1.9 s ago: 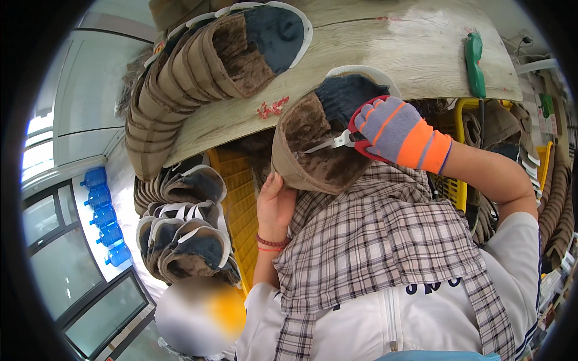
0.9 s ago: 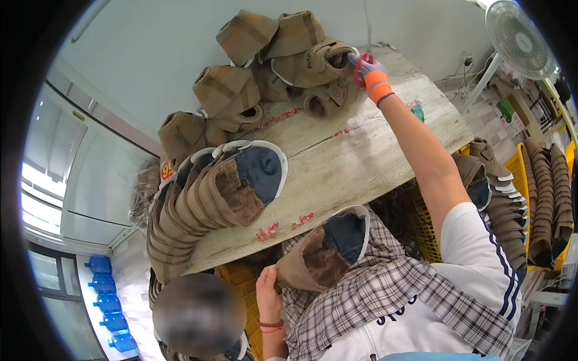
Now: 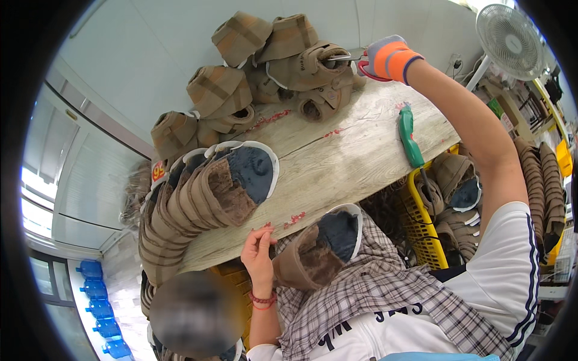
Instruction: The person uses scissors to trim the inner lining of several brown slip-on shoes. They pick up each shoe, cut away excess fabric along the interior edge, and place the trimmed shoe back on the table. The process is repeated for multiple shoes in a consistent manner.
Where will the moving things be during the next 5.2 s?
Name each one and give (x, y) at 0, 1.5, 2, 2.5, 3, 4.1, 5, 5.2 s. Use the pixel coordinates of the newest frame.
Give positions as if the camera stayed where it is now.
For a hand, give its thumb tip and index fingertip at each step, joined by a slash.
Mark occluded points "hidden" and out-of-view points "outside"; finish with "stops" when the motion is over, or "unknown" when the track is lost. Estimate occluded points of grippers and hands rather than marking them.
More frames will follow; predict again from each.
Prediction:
red-handled scissors: (359, 61) (352, 49) (357, 55) (246, 226) (322, 229) (313, 218) (416, 151) (374, 225)
brown fur-lined shoe upper: (318, 250) (318, 250) (318, 250) (318, 250) (318, 250) (318, 250) (318, 250) (302, 262)
brown fur-lined shoe upper: (309, 68) (305, 68) (355, 105) (292, 186) (270, 219) (293, 209) (367, 183) (369, 207)
left hand: (266, 234)/(270, 231) (262, 218)/(266, 216) (310, 155)/(309, 147) (275, 227)/(289, 215) (253, 271)/(253, 265) (275, 255)/(268, 237) (250, 275)/(253, 271) (266, 272)/(273, 264)
right hand: (369, 68)/(382, 64) (344, 52)/(354, 56) (360, 62)/(370, 48) (265, 240)/(264, 212) (342, 228)/(336, 209) (329, 263)/(316, 222) (402, 189)/(378, 145) (356, 239)/(359, 214)

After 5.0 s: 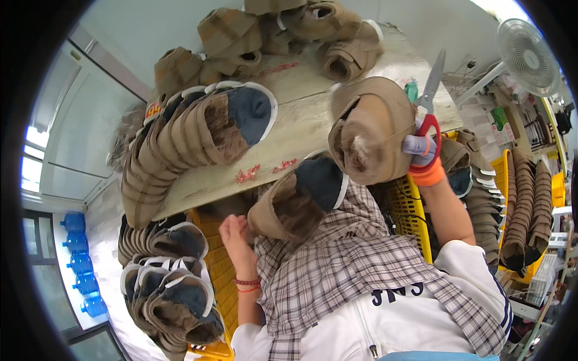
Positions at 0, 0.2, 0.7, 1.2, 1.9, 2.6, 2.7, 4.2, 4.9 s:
red-handled scissors: (425, 110) (370, 178) (315, 192) (365, 135) (371, 105) (279, 164) (280, 164) (336, 173) (377, 146)
brown fur-lined shoe upper: (296, 200) (290, 209) (278, 210) (296, 208) (296, 208) (296, 208) (296, 208) (283, 205) (295, 224)
brown fur-lined shoe upper: (372, 131) (367, 162) (321, 197) (323, 194) (333, 210) (333, 210) (333, 210) (303, 199) (324, 221)
brown fur-lined shoe upper: outside outside outside outside (245, 87) (272, 158) (273, 157) (334, 190) (340, 188)
brown fur-lined shoe upper: (323, 20) (323, 20) (323, 20) (323, 20) (323, 20) (323, 20) (323, 20) (323, 20) (292, 48)
left hand: (232, 219)/(236, 215) (250, 217)/(258, 210) (270, 212)/(278, 209) (256, 4)/outside (170, 121)/(178, 106) (221, 191)/(220, 177) (221, 191)/(221, 176) (273, 202)/(282, 192) (305, 77)/(289, 74)
right hand: (407, 141)/(388, 99) (350, 190)/(357, 165) (304, 213)/(299, 197) (359, 143)/(351, 149) (368, 128)/(377, 106) (299, 158)/(300, 149) (300, 157)/(300, 148) (323, 202)/(317, 189) (373, 153)/(365, 157)

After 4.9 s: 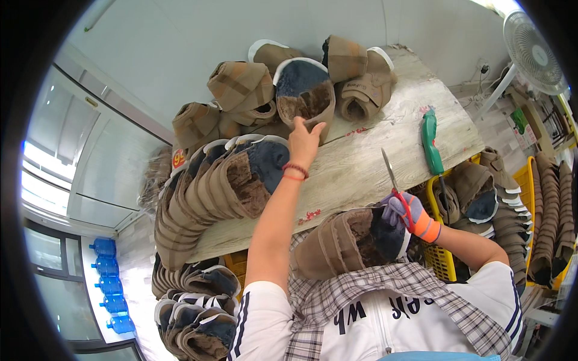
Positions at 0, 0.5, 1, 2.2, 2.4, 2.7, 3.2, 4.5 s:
red-handled scissors: (396, 191) (345, 218) (336, 223) (347, 206) (309, 207) (308, 204) (406, 222) (405, 200)
brown fur-lined shoe upper: (307, 255) (307, 255) (307, 255) (307, 255) (307, 255) (307, 255) (308, 261) (304, 274)
brown fur-lined shoe upper: (327, 249) (327, 249) (327, 249) (327, 249) (327, 249) (327, 249) (325, 256) (319, 275)
brown fur-lined shoe upper: (359, 239) (359, 281) (359, 281) (359, 281) (359, 281) (359, 281) (349, 249) (338, 261)
brown fur-lined shoe upper: (304, 95) (300, 222) (312, 235) (325, 240) (349, 216) (364, 205) (393, 245) (366, 241)
left hand: (321, 125)/(305, 122) (266, 235)/(253, 239) (280, 267)/(276, 263) (285, 253)/(280, 251) (294, 234)/(298, 219) (288, 245)/(287, 218) (295, 255)/(307, 249) (165, 123)/(160, 121)
right hand: (392, 199)/(386, 202) (363, 220)/(362, 202) (358, 215)/(353, 201) (338, 242)/(345, 214) (306, 235)/(311, 226) (311, 236)/(318, 218) (392, 241)/(395, 222) (402, 209)/(395, 210)

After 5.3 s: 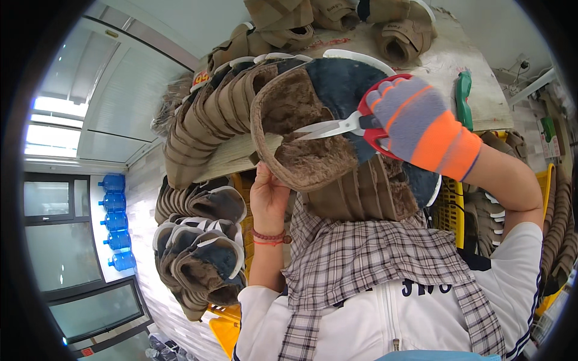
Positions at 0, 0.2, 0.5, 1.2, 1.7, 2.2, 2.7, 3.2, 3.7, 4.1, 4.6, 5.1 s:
red-handled scissors: (354, 124) (331, 135) (332, 133) (371, 91) (427, 158) (396, 161) (443, 142) (405, 90) (336, 126) (331, 123) (444, 76) (432, 159)
brown fur-lined shoe upper: (316, 200) (316, 200) (316, 200) (316, 200) (328, 203) (317, 202) (313, 198) stops
brown fur-lined shoe upper: (393, 188) (393, 188) (393, 188) (393, 188) (379, 183) (371, 184) stops
brown fur-lined shoe upper: (314, 119) (313, 125) (320, 124) (372, 108) (410, 174) (396, 174) (402, 173) (406, 188) (406, 188) (406, 188) (406, 188) (389, 153)
brown fur-lined shoe upper: (278, 13) (278, 13) (278, 13) (278, 13) (278, 13) (278, 13) (256, 2) (265, 64) (311, 114) (310, 117) (432, 103) (424, 177)
left hand: (261, 164)/(265, 154) (262, 169)/(265, 158) (266, 166)/(270, 158) (308, 142)/(310, 128) (368, 161)/(362, 150) (350, 142)/(348, 136) (236, 1)/outside (198, 115)/(205, 99) (258, 162)/(262, 144) (261, 161)/(262, 142) (382, 133)/(385, 108) (384, 209)/(384, 197)
right hand: (373, 129)/(375, 107) (354, 137)/(358, 114) (356, 130)/(360, 119) (362, 135)/(373, 109) (412, 185)/(411, 165) (381, 184)/(375, 171) (441, 148)/(431, 149) (410, 111)/(417, 85) (357, 129)/(361, 106) (364, 122)/(368, 106) (413, 117)/(416, 93) (412, 188)/(409, 172)

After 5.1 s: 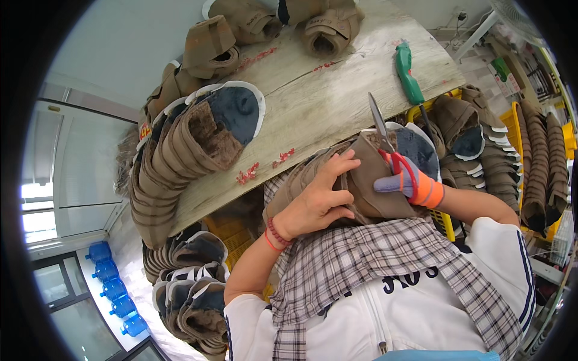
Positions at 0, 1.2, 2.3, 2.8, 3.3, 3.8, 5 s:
red-handled scissors: (389, 149) (397, 108) (274, 155) (328, 86) (423, 158) (389, 162) (325, 102)
brown fur-lined shoe upper: (340, 161) (354, 190) stops
brown fur-lined shoe upper: (384, 173) (389, 197) (389, 197) (389, 197) (371, 157) (368, 177) (375, 192)
brown fur-lined shoe upper: (211, 49) (130, 72) (266, 152) (333, 110) (408, 174) (397, 166) (409, 192)
brown fur-lined shoe upper: hidden (214, 58) (214, 58) (214, 58) (214, 58) (214, 58) (271, 108)
left hand: (353, 215)/(349, 204) (108, 135)/(109, 126) (231, 210)/(226, 190) (278, 162)/(275, 139) (366, 205)/(372, 196) (347, 163)/(350, 152) (199, 150)/(206, 130)
right hand: (376, 185)/(369, 169) (392, 137)/(390, 107) (308, 138)/(303, 133) (324, 141)/(325, 106) (410, 187)/(406, 163) (381, 178)/(375, 171) (350, 109)/(348, 83)

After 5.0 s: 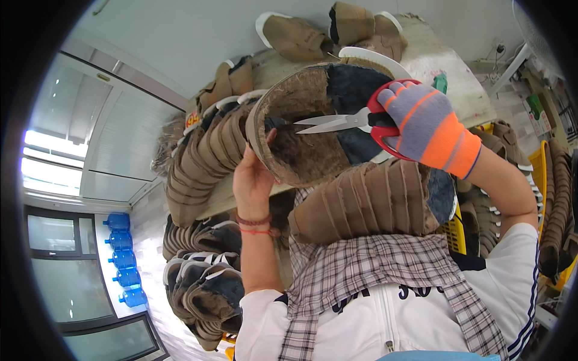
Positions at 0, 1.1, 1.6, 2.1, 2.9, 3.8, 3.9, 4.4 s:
red-handled scissors: (363, 120) (370, 142) (370, 146) (383, 102) (434, 171) (455, 170) (455, 167) (377, 124)
brown fur-lined shoe upper: (420, 195) (420, 195) (420, 195) (420, 195) (397, 165) (400, 198) stops
brown fur-lined shoe upper: (316, 119) (318, 129) (319, 127) (400, 105) (429, 190) (431, 193) stops
brown fur-lined shoe upper: (384, 45) (384, 45) (384, 45) (384, 45) (384, 45) (371, 47) (367, 45) (301, 106)
left hand: (246, 144)/(254, 129) (256, 173)/(263, 157) (261, 172)/(263, 160) (329, 132)/(335, 122) (391, 216)/(401, 210) (356, 67)/(348, 67) (348, 66)/(341, 67) (256, 154)/(266, 141)
right hand: (383, 129)/(383, 106) (387, 147)/(389, 128) (385, 152)/(389, 138) (372, 140)/(378, 112) (417, 201)/(415, 189) (452, 175)/(441, 178) (451, 173)/(441, 174) (391, 134)/(392, 112)

